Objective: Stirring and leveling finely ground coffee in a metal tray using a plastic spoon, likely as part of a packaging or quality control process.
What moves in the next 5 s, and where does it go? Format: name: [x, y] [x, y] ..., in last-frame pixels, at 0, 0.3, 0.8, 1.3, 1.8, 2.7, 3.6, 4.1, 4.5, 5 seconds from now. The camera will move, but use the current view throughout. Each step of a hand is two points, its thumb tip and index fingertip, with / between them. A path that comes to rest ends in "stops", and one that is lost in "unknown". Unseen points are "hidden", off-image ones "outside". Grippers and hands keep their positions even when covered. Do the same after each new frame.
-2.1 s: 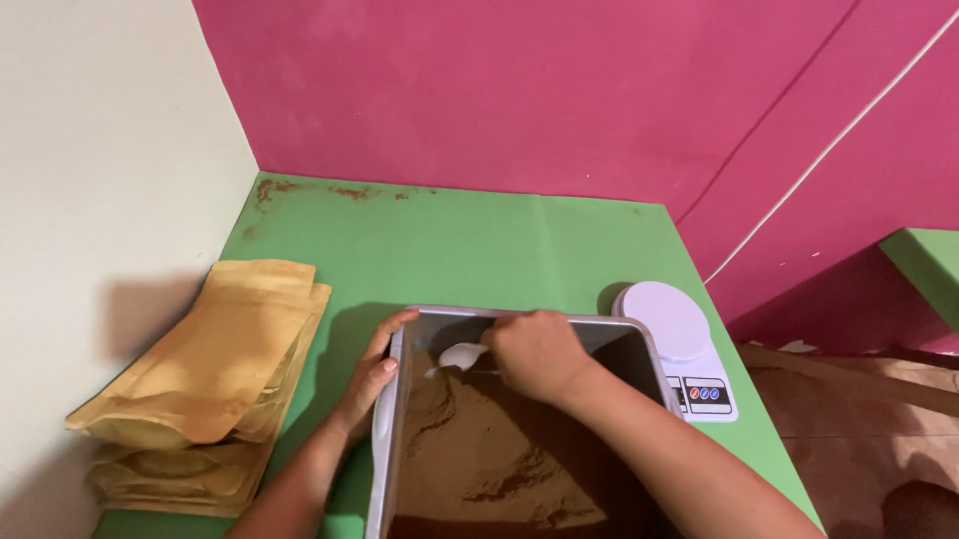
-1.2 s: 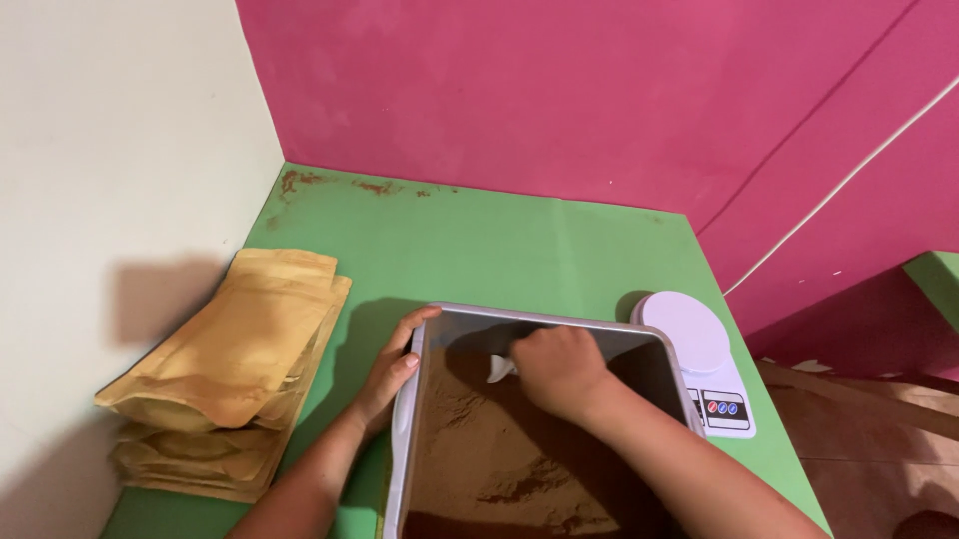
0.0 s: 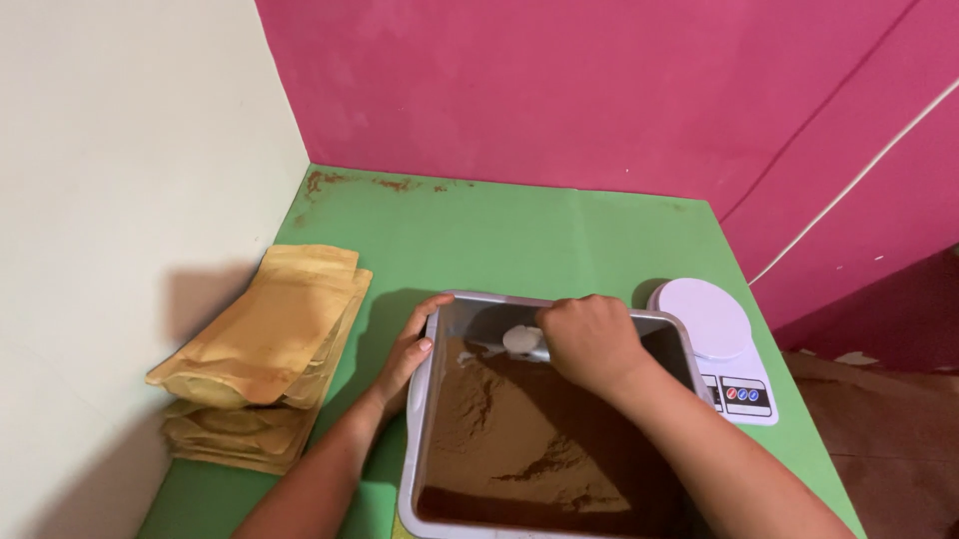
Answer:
white plastic spoon: [530, 341] [484, 339] [476, 353] [496, 401] [466, 417] [507, 363] [523, 393] [514, 355] [512, 383] [537, 341]
right hand: [558, 334]/[562, 340] [511, 359]/[509, 359] [511, 349]/[503, 350] [509, 392]/[494, 393] [481, 409]/[476, 400] [526, 347]/[528, 349] [536, 373]/[529, 372] [534, 339]/[533, 337] [528, 369]/[531, 366] [565, 331]/[555, 330]

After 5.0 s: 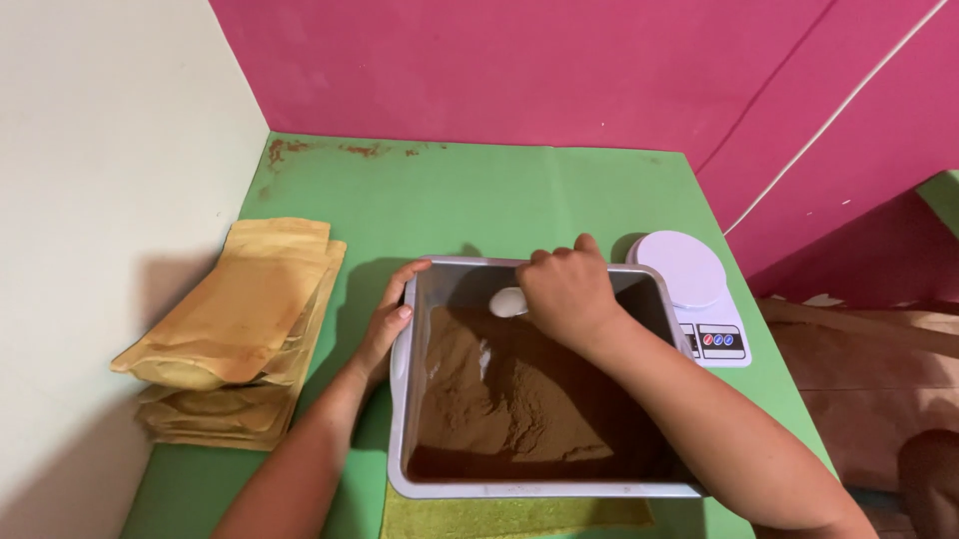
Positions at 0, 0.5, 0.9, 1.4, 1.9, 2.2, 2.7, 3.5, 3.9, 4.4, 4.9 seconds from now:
white plastic spoon: [517, 301] [461, 375] [472, 341] [473, 335] [470, 345] [495, 400] [496, 382] [482, 337] [498, 353] [492, 344] [463, 390]
right hand: [545, 289]/[535, 289] [484, 370]/[455, 381] [489, 320]/[488, 321] [496, 316]/[488, 320] [486, 325]/[480, 326] [490, 384]/[477, 394] [499, 371]/[484, 376] [499, 326]/[489, 327] [513, 335]/[500, 338] [508, 328]/[502, 332] [487, 372]/[460, 382]

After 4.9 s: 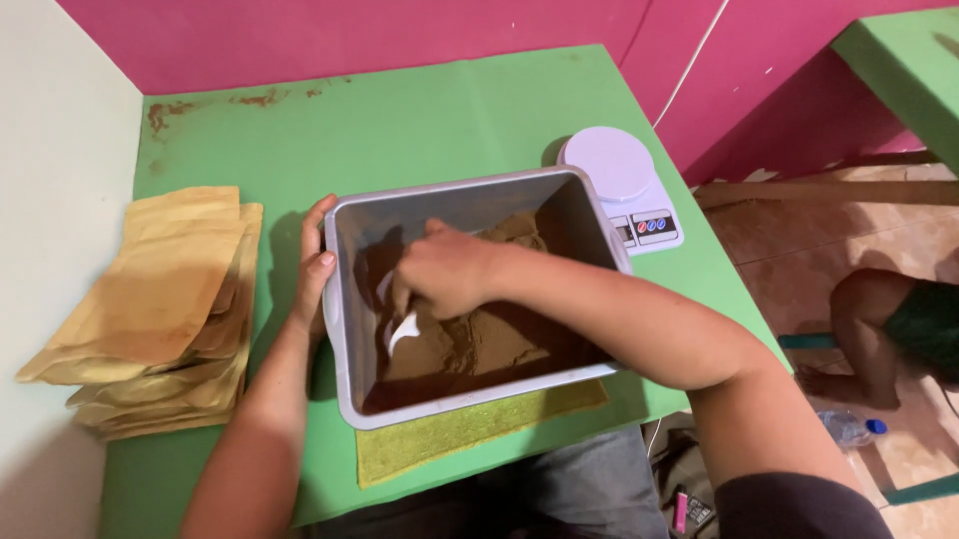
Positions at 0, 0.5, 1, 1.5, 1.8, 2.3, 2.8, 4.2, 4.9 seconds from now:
white plastic spoon: [408, 325] [420, 254] [390, 285] [396, 268] [386, 275] [405, 327] [401, 321] [461, 242] [546, 241]
right hand: [428, 303]/[404, 318] [445, 235]/[443, 240] [398, 265]/[398, 271] [416, 244]/[416, 248] [409, 257]/[406, 257] [411, 312]/[404, 323] [417, 306]/[411, 295] [474, 231]/[469, 221] [554, 212]/[560, 222]

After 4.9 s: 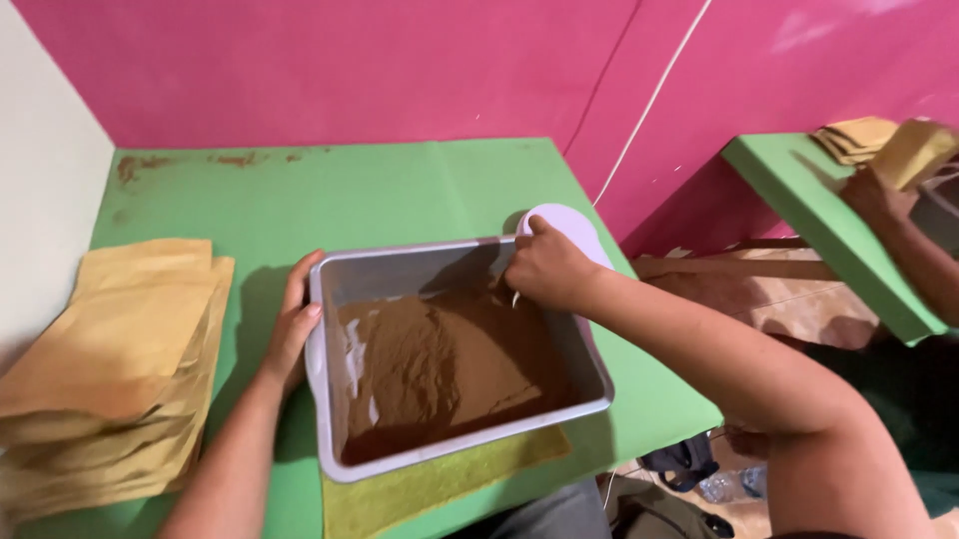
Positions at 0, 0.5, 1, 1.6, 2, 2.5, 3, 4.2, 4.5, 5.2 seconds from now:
white plastic spoon: [515, 296] [524, 321] [533, 347] [528, 312] [523, 296] [518, 305] [517, 330] hidden hidden [481, 315]
gray rectangular tray of ground coffee: [453, 344] [447, 351] [445, 347] [431, 356] [434, 349] [435, 347] [442, 348] [455, 353] [454, 351] [453, 334]
left hand: [316, 305]/[317, 250] [319, 308]/[318, 254] [318, 308]/[318, 252] [310, 311]/[310, 259] [312, 312]/[309, 262] [311, 311]/[309, 260] [315, 309]/[313, 259] [314, 304]/[314, 253] [318, 309]/[318, 256] [446, 246]/[434, 222]
right hand: [523, 271]/[528, 279] [531, 337]/[522, 339] [534, 350]/[516, 330] [546, 277]/[535, 276] [537, 268]/[524, 279] [539, 273]/[524, 273] [514, 330]/[524, 314] [456, 327]/[470, 326] [468, 293]/[471, 301] [472, 281]/[477, 280]

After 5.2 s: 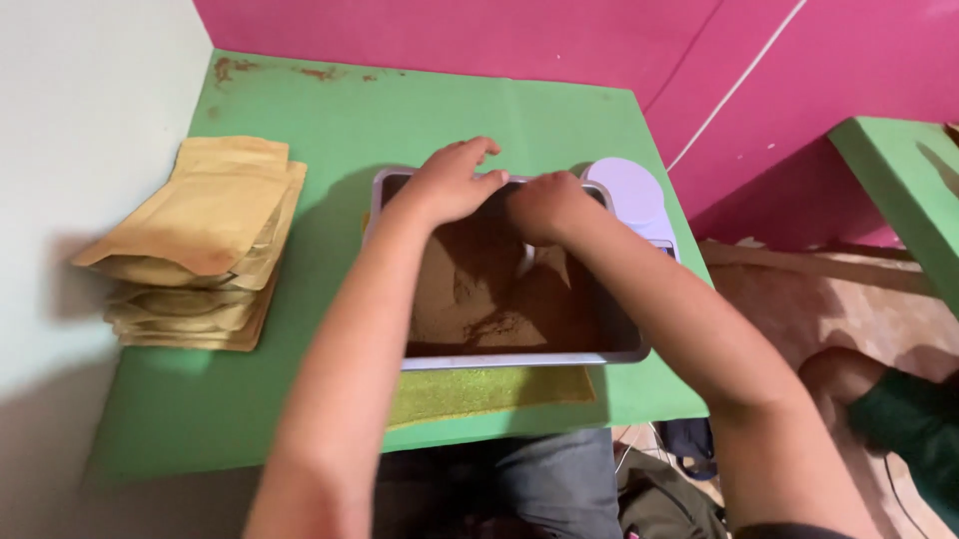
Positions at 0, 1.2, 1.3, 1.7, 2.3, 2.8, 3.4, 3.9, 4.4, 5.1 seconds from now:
white plastic spoon: [527, 256] [492, 296] [521, 263] [525, 265] [532, 268] [539, 270] [581, 280] [506, 262] [432, 244] [450, 213]
left hand: [506, 177]/[497, 154] [486, 183]/[473, 178] [487, 184]/[475, 179] [485, 182]/[472, 175] [470, 166]/[471, 175] [466, 170]/[469, 182] [472, 170]/[469, 185] [464, 167]/[468, 172] [467, 147]/[464, 146] [470, 152]/[472, 151]
right hand: [525, 220]/[530, 221] [485, 276]/[497, 274] [522, 232]/[525, 240] [493, 307]/[487, 307] [457, 321]/[458, 317] [581, 254]/[580, 270] [589, 264]/[596, 271] [469, 245]/[480, 245] [457, 239]/[459, 239] [477, 208]/[474, 207]

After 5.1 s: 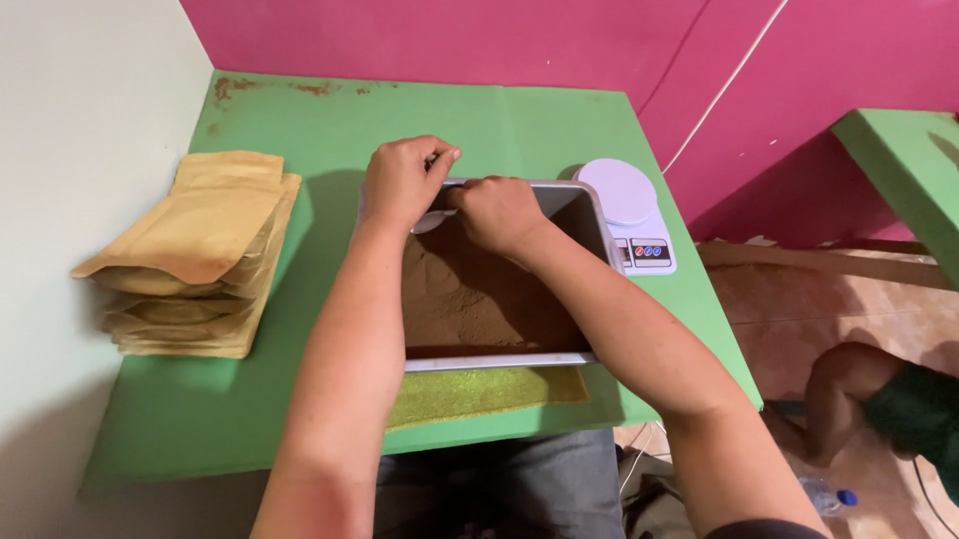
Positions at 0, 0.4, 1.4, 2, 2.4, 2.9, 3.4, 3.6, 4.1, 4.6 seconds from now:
white plastic spoon: [436, 219] [422, 258] [490, 224] [484, 229] [491, 223] [478, 224] stops
left hand: [449, 158]/[452, 157] [452, 150]/[450, 162] [487, 273]/[479, 279] [489, 299]/[479, 298] [506, 258]/[492, 265] [528, 270]/[527, 280] [538, 301]/[521, 291] [538, 307]/[533, 301] [535, 299]/[525, 300] [545, 291]/[532, 290]
right hand: [462, 213]/[460, 212] [444, 257]/[447, 253] [501, 223]/[500, 220] [499, 225]/[497, 221] [496, 227]/[493, 220] stops

